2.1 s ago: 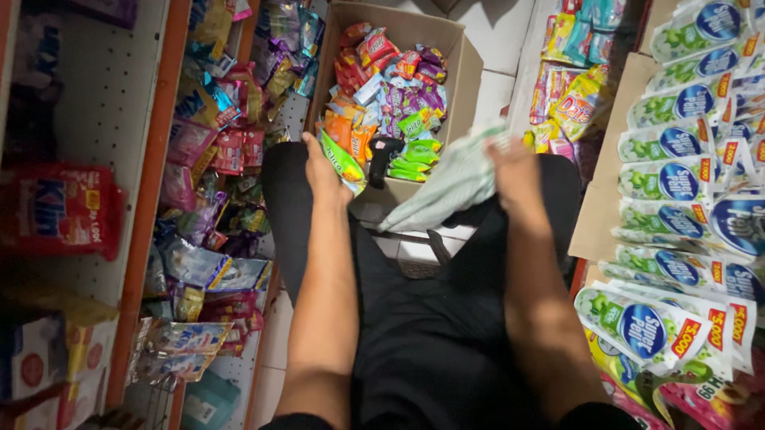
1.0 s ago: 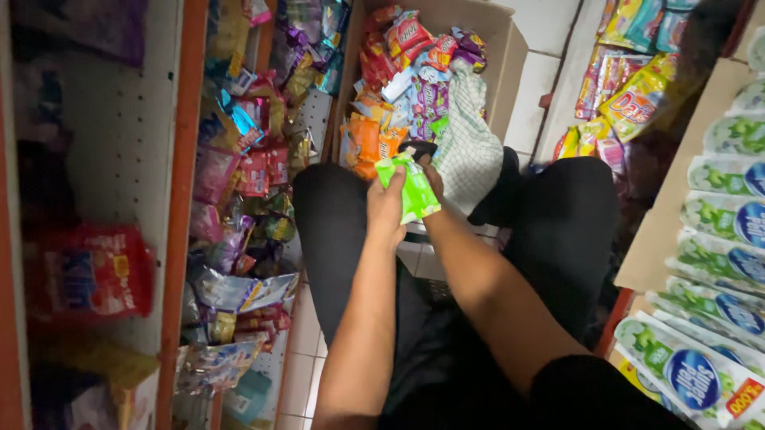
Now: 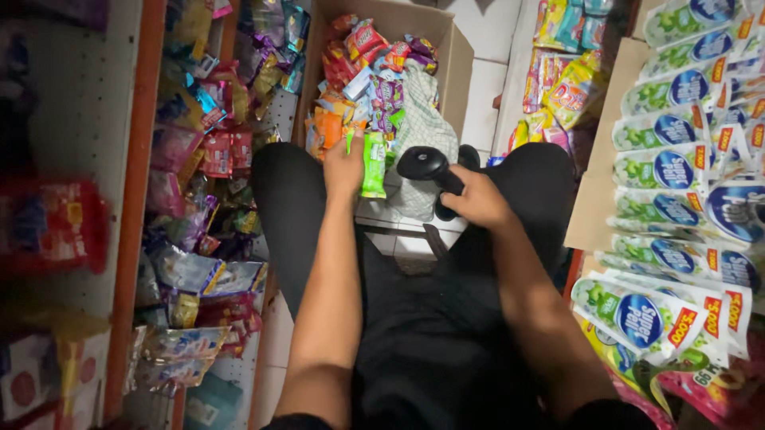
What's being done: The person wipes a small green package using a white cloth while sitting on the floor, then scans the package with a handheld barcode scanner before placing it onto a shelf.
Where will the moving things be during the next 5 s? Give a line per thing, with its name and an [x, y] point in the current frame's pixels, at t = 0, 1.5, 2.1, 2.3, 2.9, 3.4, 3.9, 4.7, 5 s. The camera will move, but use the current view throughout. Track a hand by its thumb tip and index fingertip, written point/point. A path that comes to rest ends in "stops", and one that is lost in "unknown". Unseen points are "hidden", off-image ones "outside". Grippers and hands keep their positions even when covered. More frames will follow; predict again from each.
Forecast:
green Jelita soap packet: [371, 164] [350, 165] [292, 279] [277, 308] outside hidden hidden hidden hidden
black handheld barcode scanner: [433, 171] [393, 125] [352, 108] stops
left hand: [359, 134]/[361, 142] [350, 165]/[337, 155] [272, 280]/[261, 257] [256, 331]/[223, 319] outside unknown
right hand: [443, 198]/[441, 177] [387, 153]/[396, 134] [316, 277]/[293, 254] [302, 283]/[290, 284] outside unknown

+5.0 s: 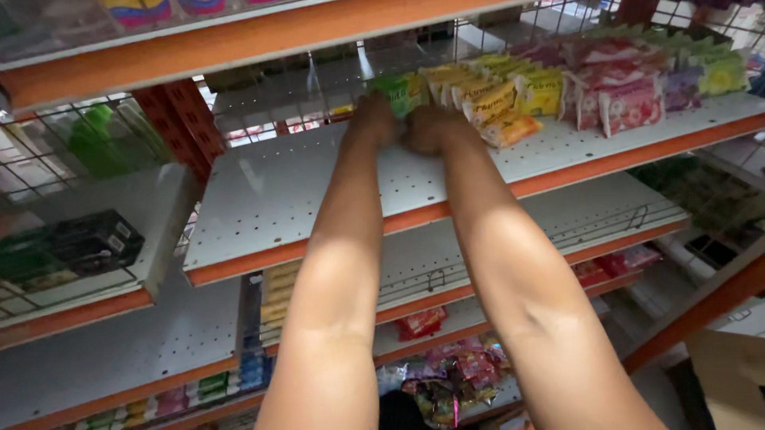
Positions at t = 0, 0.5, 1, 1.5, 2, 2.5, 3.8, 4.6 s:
green Jelita soap packet: [398, 96] [395, 102] [422, 128] hidden hidden hidden hidden hidden
left hand: [404, 127]/[376, 94] [397, 142]/[393, 138] [445, 185]/[442, 162] [547, 419]/[541, 419] outside outside [495, 428]/[484, 399] [491, 427]/[488, 389]
right hand: [406, 143]/[412, 137] [406, 148]/[414, 139] [528, 248]/[521, 226] outside outside outside outside outside/[529, 429]

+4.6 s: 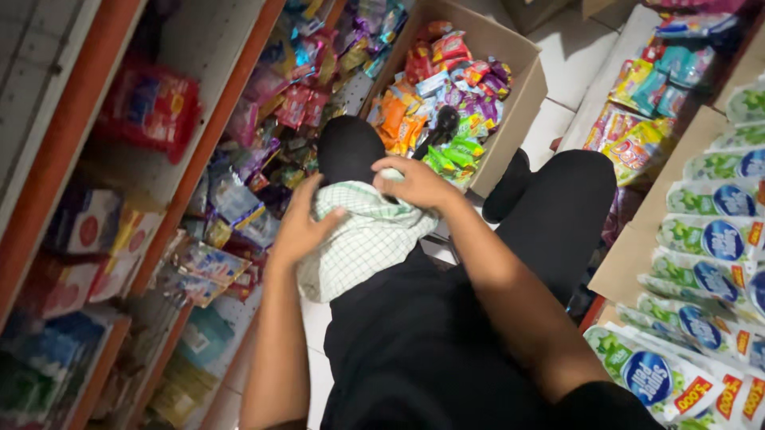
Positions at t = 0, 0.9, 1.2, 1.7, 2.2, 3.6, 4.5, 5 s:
green Jelita soap packet: hidden hidden hidden hidden [464, 142] [459, 125] [457, 158] [446, 143]
white cloth with green checks: [365, 236] [317, 225] [367, 211] [360, 202] [359, 179] [346, 188] [375, 187] [403, 189]
left hand: [344, 213]/[323, 176] [196, 379]/[171, 351] [310, 261]/[278, 225] [475, 182]/[461, 174] [436, 133]/[428, 133] [420, 150]/[413, 149] [448, 161]/[452, 138] [438, 149]/[431, 128]
right hand: [381, 187]/[381, 179] [613, 7]/[556, 47] [515, 114]/[511, 143] [534, 125]/[526, 139] [463, 156]/[468, 140] [476, 124]/[475, 133] [487, 149]/[475, 140] [505, 141]/[492, 141]

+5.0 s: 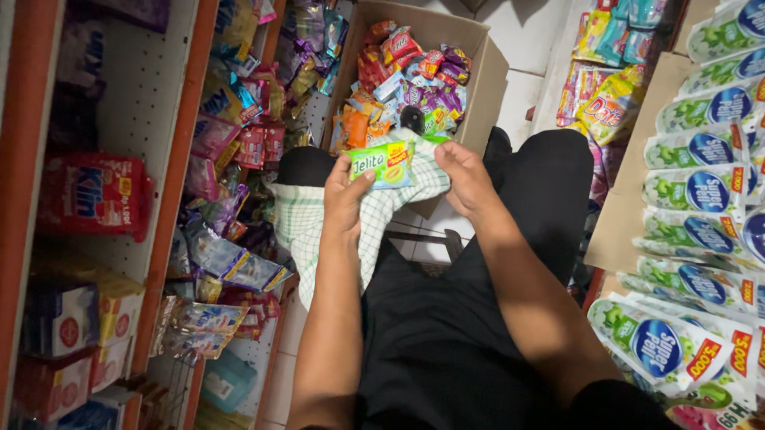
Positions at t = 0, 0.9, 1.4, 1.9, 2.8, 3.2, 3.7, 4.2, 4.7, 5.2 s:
green Jelita soap packet: [381, 166] [381, 166] [406, 152] [401, 129] [392, 161] [377, 172] [363, 164] [384, 167] [387, 168] [392, 166]
white cloth with green checks: [347, 221] [368, 209] [404, 195] [449, 195] [544, 195] [540, 188] [467, 182] [506, 203] [515, 206] [511, 208]
left hand: [374, 173]/[365, 153] [364, 161]/[364, 150] [380, 140]/[385, 127] [388, 127]/[382, 104] [386, 163]/[396, 154] [389, 168]/[389, 153] [383, 163]/[383, 143] [399, 179]/[397, 148] [387, 170]/[396, 155] [374, 157]/[395, 155]
right hand: [440, 151]/[429, 153] [434, 154]/[427, 151] [537, 119]/[534, 114] unknown

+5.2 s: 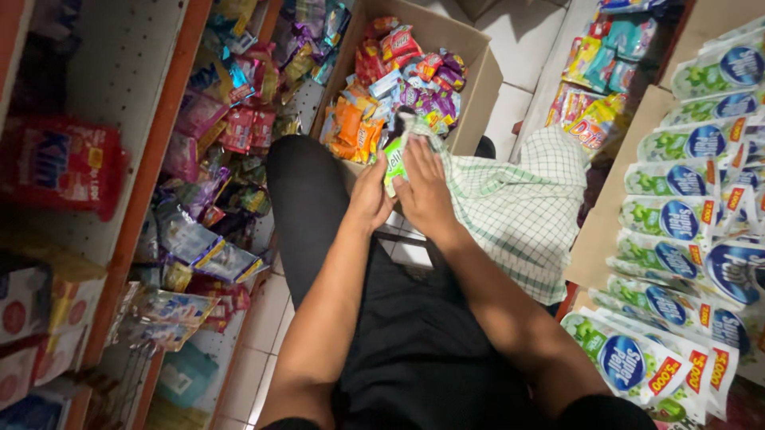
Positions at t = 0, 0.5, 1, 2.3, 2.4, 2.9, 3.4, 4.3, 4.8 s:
green Jelita soap packet: [396, 165] [384, 160] [395, 173] [397, 172] [397, 174] [410, 185] [416, 182] [420, 188] [416, 168]
white cloth with green checks: [514, 213] [510, 206] [518, 213] [526, 211] [528, 212] [527, 206] stops
left hand: [378, 154]/[399, 154] [376, 152]/[392, 146] [382, 155]/[401, 153] [405, 170]/[400, 155] [408, 175]/[404, 158] [420, 186]/[418, 161] [420, 185]/[417, 163] [425, 204]/[425, 171] [409, 172]/[401, 152]
right hand: [393, 186]/[399, 151] [389, 195]/[395, 157] [412, 166]/[412, 148] [430, 171]/[417, 164] [423, 178]/[416, 165] [422, 166]/[421, 172] [436, 152]/[432, 155] [435, 155]/[434, 155] [446, 151]/[442, 154]

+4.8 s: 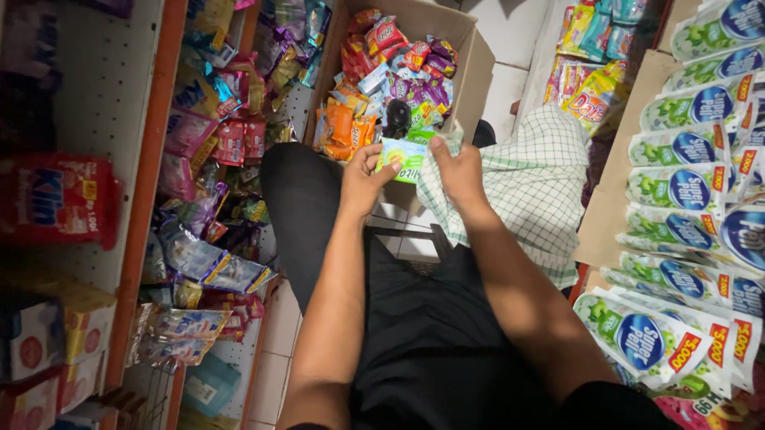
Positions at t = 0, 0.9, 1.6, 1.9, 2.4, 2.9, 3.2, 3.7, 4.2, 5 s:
green Jelita soap packet: [404, 161] [401, 165] [396, 188] [396, 187] [402, 170] [404, 165] [394, 149] [373, 163] [389, 171] [393, 170]
white cloth with green checks: [524, 189] [524, 184] [519, 182] [520, 182] [522, 183] [523, 191] [510, 189] [502, 187] [508, 188] [511, 186]
left hand: [398, 166]/[387, 147] [405, 175]/[397, 157] [395, 169]/[391, 163] [396, 168]/[395, 162] [407, 175]/[404, 162] [387, 157]/[392, 166] [375, 149]/[393, 152] [379, 155]/[395, 151] [384, 157]/[402, 154] [404, 174]/[400, 157]
right hand: [433, 141]/[430, 145] [409, 164]/[415, 146] [432, 145]/[410, 151] [400, 172]/[399, 166] [414, 150]/[412, 159] [432, 139]/[431, 151] [394, 181]/[391, 174] [402, 159]/[414, 127] [427, 141]/[422, 139] [442, 133]/[428, 135]

